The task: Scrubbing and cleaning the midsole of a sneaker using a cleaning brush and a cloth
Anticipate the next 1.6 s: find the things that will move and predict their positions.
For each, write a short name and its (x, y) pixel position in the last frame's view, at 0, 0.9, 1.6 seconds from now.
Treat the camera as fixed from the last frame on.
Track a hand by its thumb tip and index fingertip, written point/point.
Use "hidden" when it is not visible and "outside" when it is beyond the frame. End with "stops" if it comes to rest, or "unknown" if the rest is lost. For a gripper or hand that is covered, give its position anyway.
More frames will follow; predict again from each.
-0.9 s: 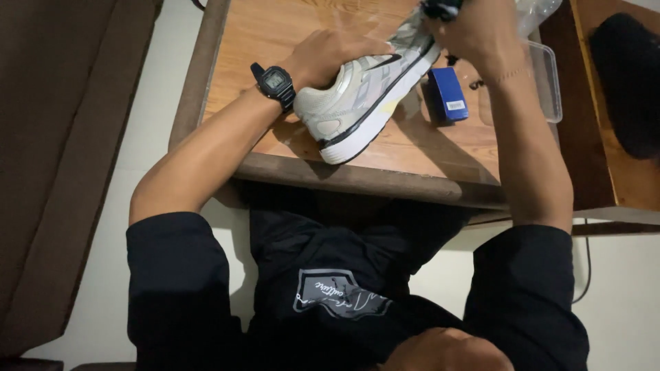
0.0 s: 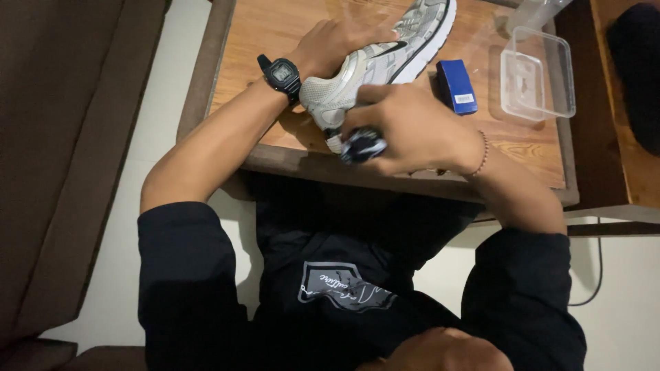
dark patterned cloth: (364, 145) (416, 95) (364, 135)
right hand: (362, 155)/(347, 138) (404, 108)/(372, 105) (342, 134)/(340, 113)

